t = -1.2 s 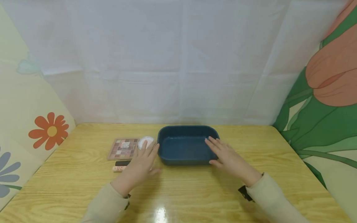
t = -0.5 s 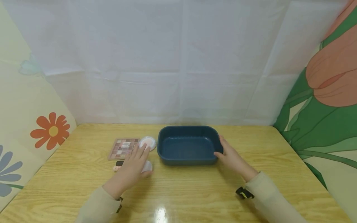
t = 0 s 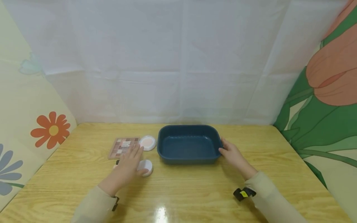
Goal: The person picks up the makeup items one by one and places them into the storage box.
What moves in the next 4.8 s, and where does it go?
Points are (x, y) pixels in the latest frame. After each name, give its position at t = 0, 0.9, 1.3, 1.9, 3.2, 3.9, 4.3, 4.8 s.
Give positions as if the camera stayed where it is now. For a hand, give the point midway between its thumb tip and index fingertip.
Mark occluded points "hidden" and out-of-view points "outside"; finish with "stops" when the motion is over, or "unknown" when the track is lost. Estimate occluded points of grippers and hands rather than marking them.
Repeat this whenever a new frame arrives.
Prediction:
left hand: (145, 160) (135, 154) (130, 153) (126, 150) (128, 153) (124, 152) (119, 151) (113, 148)

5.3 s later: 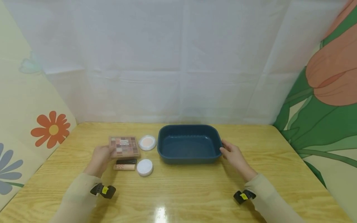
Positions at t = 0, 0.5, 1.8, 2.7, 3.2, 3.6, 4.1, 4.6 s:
pink eyeshadow palette: (124, 146) (124, 147) (133, 143) (142, 141) (146, 140) (151, 140) (155, 136) (162, 135)

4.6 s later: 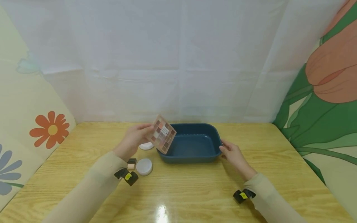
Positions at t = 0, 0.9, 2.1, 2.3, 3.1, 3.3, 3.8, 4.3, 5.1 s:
pink eyeshadow palette: (161, 134) (171, 139) (174, 143) (173, 143) (177, 145) (179, 145) (182, 146) stops
left hand: (155, 127) (168, 131) (174, 135) (172, 135) (176, 136) (177, 138) (181, 140) (184, 141) (184, 142)

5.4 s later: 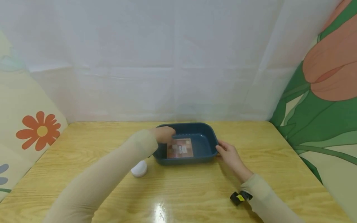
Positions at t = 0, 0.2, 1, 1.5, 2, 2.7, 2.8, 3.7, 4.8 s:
left hand: (177, 139) (174, 139) (166, 140) (161, 142) (155, 142) (148, 144) stops

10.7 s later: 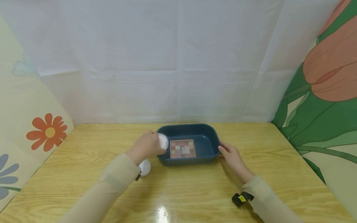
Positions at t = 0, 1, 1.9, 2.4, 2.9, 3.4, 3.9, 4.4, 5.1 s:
round white powder compact: (161, 141) (167, 143) (175, 144) (180, 145) (183, 144) (188, 144) (192, 145) (196, 146) (200, 148)
left hand: (161, 145) (168, 145) (177, 148) (181, 148) (185, 148) (190, 149) (194, 149) (197, 148) (201, 149)

